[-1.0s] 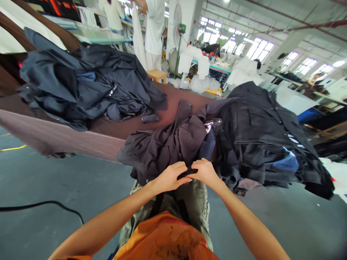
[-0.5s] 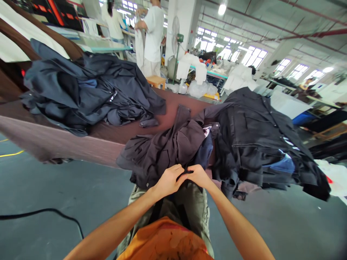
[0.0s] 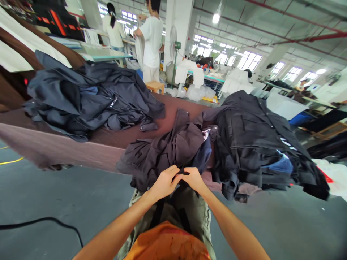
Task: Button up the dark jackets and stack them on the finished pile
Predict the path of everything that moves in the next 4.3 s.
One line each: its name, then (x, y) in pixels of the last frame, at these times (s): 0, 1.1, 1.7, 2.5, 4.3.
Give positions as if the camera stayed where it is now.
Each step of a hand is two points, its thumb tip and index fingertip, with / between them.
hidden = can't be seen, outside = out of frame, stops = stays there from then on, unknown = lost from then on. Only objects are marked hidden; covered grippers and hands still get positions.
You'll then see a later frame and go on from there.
dark button-up jacket: (169, 152) (178, 163) (185, 166) (194, 192) (180, 202)
left hand: (181, 174)/(180, 177) (159, 194)/(170, 189) (177, 180)/(176, 182) (172, 178)/(167, 175) (152, 178)/(156, 180)
right hand: (177, 173)/(186, 177) (179, 213)/(178, 211) (193, 205)/(192, 211) (224, 241)/(230, 248) (196, 252)/(193, 259)

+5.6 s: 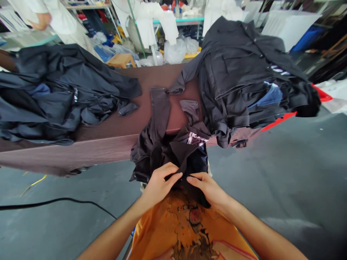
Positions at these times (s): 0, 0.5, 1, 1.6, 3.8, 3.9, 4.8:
dark button-up jacket: (172, 153) (172, 155) (171, 157) (167, 160) (219, 146) (213, 145) (159, 163)
left hand: (180, 172)/(179, 178) (184, 185)/(182, 183) (184, 188)/(180, 191) (185, 182)/(181, 186) (184, 174)/(186, 160) (170, 160)/(174, 158) (157, 147)/(159, 152)
right hand: (187, 179)/(185, 186) (188, 182)/(185, 188) (188, 185)/(192, 197) (188, 182)/(188, 190) unknown

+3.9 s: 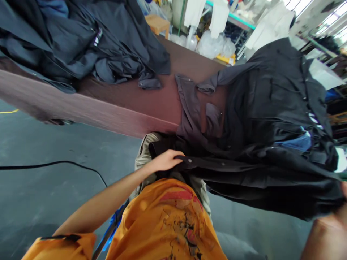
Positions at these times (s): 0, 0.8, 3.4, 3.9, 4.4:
dark button-up jacket: (239, 170) (179, 166) (193, 164) (191, 161) (190, 159)
left hand: (183, 163)/(187, 162) (183, 148)/(182, 153) (173, 218)/(155, 222) (163, 89)/(167, 89) (192, 145)/(193, 141)

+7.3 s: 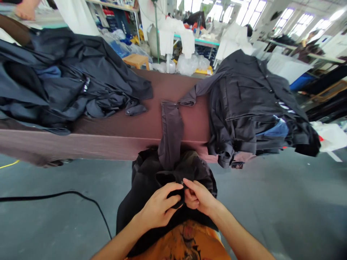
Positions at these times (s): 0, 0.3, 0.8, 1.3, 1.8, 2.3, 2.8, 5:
dark button-up jacket: (168, 178) (170, 181) (173, 179) (175, 185) (172, 185) (172, 186) (173, 187) (176, 174)
left hand: (177, 202)/(180, 202) (170, 199)/(175, 197) (174, 195)/(170, 200) (176, 209)/(168, 207) (181, 207)/(174, 209) (183, 206)/(181, 207) (180, 210)/(177, 210) (174, 124)/(174, 122)
right hand: (184, 177)/(192, 196) (188, 175)/(188, 184) (179, 190)/(184, 206) (176, 202)/(177, 211) (179, 201)/(178, 212) (182, 199)/(178, 209) (181, 205)/(179, 213) unknown

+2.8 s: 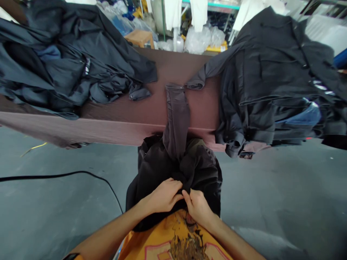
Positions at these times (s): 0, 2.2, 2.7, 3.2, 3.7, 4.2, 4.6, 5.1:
dark button-up jacket: (176, 173) (180, 161) (176, 149) (169, 185) (177, 179) (174, 182) (174, 179) (174, 161)
left hand: (183, 195)/(179, 195) (180, 110)/(180, 107) (177, 106)/(172, 114) (181, 156)/(167, 162) (170, 151)/(170, 154) (170, 153)/(168, 161) (175, 160)/(181, 158) (182, 179)/(187, 180)

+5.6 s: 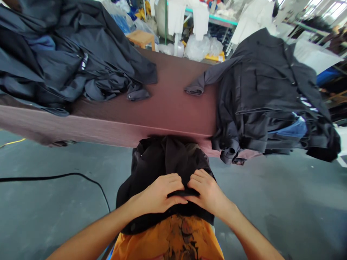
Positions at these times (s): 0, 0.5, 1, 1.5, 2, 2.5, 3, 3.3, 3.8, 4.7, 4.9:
dark button-up jacket: (172, 168) (172, 169) (165, 168) (163, 171) (167, 172) (168, 173) (168, 169) (167, 167) (170, 165) (171, 164) (169, 193)
left hand: (189, 201)/(182, 197) (185, 196)/(180, 199) (179, 190)/(179, 193) (177, 195)/(180, 200) (181, 199)/(176, 199) (176, 193)/(174, 190) (174, 181)/(175, 182) (176, 181)/(176, 184) (183, 192)/(184, 188) (174, 190)/(179, 191) (176, 176)/(177, 177)
right hand: (182, 193)/(191, 194) (174, 207)/(179, 189) (166, 201)/(173, 187) (172, 207)/(180, 199) (174, 196)/(177, 196) (171, 189)/(173, 192) (171, 181)/(171, 185) (172, 180)/(176, 186) (179, 184)/(187, 190) (177, 194)/(178, 194) (180, 179)/(177, 179)

